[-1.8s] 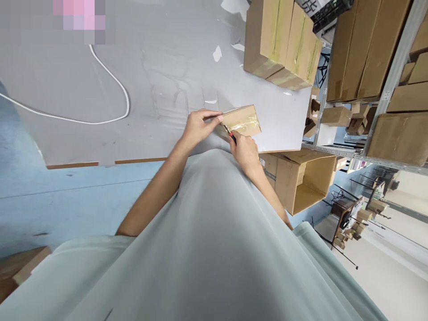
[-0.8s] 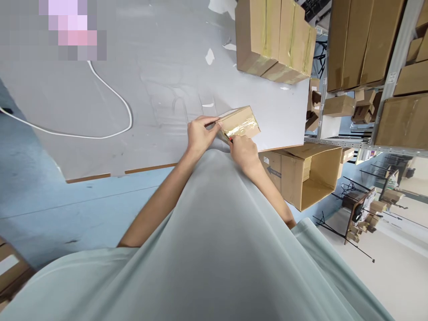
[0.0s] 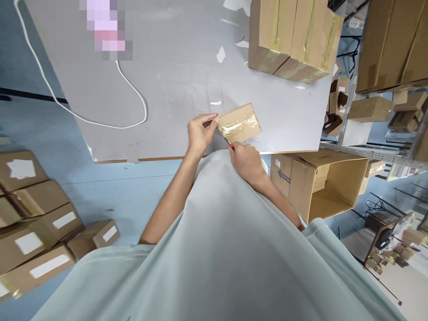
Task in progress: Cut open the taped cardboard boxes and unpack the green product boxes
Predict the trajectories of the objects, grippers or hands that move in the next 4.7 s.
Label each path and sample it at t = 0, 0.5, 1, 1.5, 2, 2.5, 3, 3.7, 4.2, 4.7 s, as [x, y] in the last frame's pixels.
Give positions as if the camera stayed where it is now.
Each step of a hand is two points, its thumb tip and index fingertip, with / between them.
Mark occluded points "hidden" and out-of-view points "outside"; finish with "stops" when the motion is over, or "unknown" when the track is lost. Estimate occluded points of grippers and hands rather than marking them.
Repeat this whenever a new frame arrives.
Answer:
red and black utility knife: [232, 146] [227, 141] [248, 138] [268, 134] [260, 124] [259, 122] [259, 121] [259, 129] [259, 128] [262, 140]
left hand: [219, 119]/[220, 115] [219, 118]/[218, 114] [216, 119]/[217, 115] [245, 125]/[241, 112] [257, 134]/[253, 118] [254, 131]/[252, 116] [256, 133]/[253, 117] [255, 138]/[254, 122] stops

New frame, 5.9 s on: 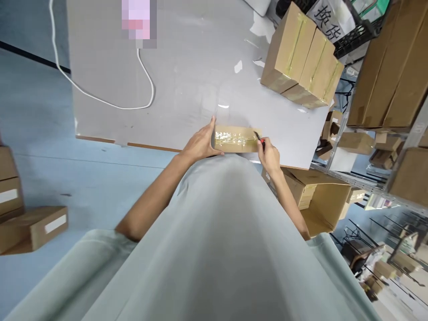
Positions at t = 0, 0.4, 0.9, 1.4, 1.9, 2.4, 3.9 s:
small taped cardboard box: [237, 139] [237, 141] [237, 141] [236, 141] [241, 141] [237, 142] [247, 136]
red and black utility knife: [261, 142] [242, 145] [241, 145] [270, 146] [273, 145] [254, 153] [236, 145]
left hand: [226, 157]/[215, 115] [225, 158]/[220, 121] [223, 157]/[220, 121] [225, 154]/[216, 122] [234, 161]/[230, 124] [228, 160]/[226, 126] [232, 126]/[233, 124]
right hand: [257, 142]/[257, 144] [225, 144]/[230, 142] [228, 143]/[229, 142] [261, 144]/[257, 145] [264, 145]/[262, 145] [256, 142]/[252, 146] [234, 142]/[234, 144]

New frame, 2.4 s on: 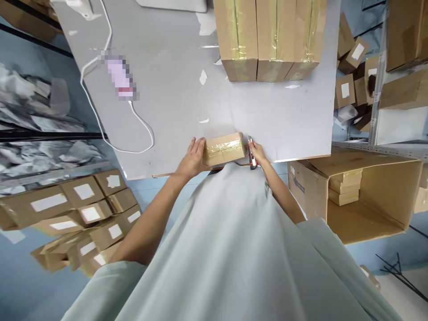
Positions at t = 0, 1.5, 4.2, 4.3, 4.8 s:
red and black utility knife: [251, 153] [206, 157] hidden [223, 171] [229, 166]
left hand: [219, 170]/[206, 138] [201, 138]/[205, 135] [196, 139]/[200, 139] [197, 139]/[201, 139] [200, 138]/[205, 133]
right hand: [250, 141]/[246, 147] [202, 156]/[207, 156] unknown

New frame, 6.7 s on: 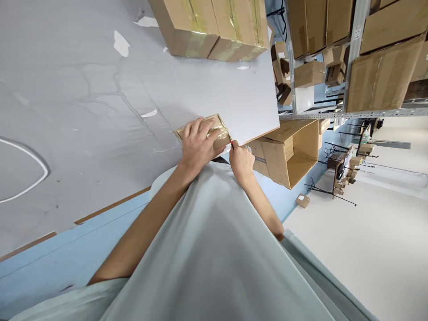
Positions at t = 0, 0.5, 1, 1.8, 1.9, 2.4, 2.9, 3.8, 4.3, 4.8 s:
small taped cardboard box: [208, 135] [207, 136] [207, 138] [175, 150] [174, 148] [179, 129] [183, 132] [187, 138] [179, 133] [182, 136]
red and black utility knife: [232, 144] [230, 139] [235, 149] [241, 124] stops
green and pink product box: hidden hidden hidden hidden hidden hidden [181, 134] [181, 134] [187, 123] [191, 123]
left hand: [225, 145]/[223, 134] [224, 145]/[223, 134] [223, 150]/[221, 138] [170, 174]/[125, 148] [167, 171]/[127, 146] [171, 149]/[156, 143] [170, 158]/[180, 156] [172, 155]/[160, 155] [184, 141]/[154, 110] [177, 136]/[170, 119]
right hand: [233, 146]/[232, 144] [228, 141]/[228, 140] [235, 150]/[233, 150] [200, 128]/[197, 138] [200, 130]/[198, 139] [209, 120]/[201, 114] [204, 127]/[191, 122] [212, 123]/[213, 121] [186, 135]/[181, 120] [196, 133]/[195, 133]

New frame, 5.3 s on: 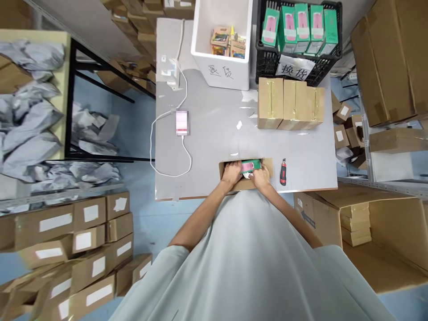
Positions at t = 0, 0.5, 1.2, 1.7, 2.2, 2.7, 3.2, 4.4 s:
green and pink product box: [248, 166] [247, 167] [231, 164] [221, 163] [217, 131] [271, 137] [307, 149] [305, 160]
left hand: [238, 173]/[241, 163] [239, 175]/[241, 160] [230, 171]/[228, 152] [222, 164]/[228, 151] [213, 145]/[217, 138] [241, 146]/[253, 144] [271, 166]/[263, 154] [267, 170]/[256, 151]
right hand: [250, 176]/[253, 177] [253, 174]/[255, 179] [251, 165]/[262, 145] [246, 142]/[250, 120] [233, 99]/[243, 93] [287, 111]/[290, 98] [303, 121]/[301, 110] [308, 127]/[301, 111]

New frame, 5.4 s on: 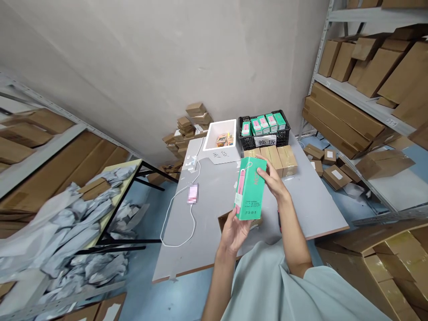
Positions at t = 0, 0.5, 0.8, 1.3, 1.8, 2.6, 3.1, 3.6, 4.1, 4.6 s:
green and pink product box: [251, 188] [248, 186] [251, 185] [252, 185] [249, 184] [251, 184] [250, 194] [254, 169] [252, 175] [245, 168]
left hand: [239, 206]/[243, 198] [241, 206]/[239, 196] [241, 203]/[241, 193] [241, 203]/[245, 196] [239, 203]/[240, 196] [234, 196]/[239, 190] [230, 182]/[243, 185] [250, 178]/[247, 170] [237, 172]/[235, 175] [244, 173]/[240, 177]
right hand: [256, 168]/[254, 160] [252, 168]/[253, 159] [252, 168]/[255, 161] [255, 167]/[256, 159] [254, 166]/[254, 159] [252, 192]/[252, 175] [251, 207]/[242, 193] [265, 162]/[262, 168] [260, 162]/[260, 166] [249, 170]/[249, 167]

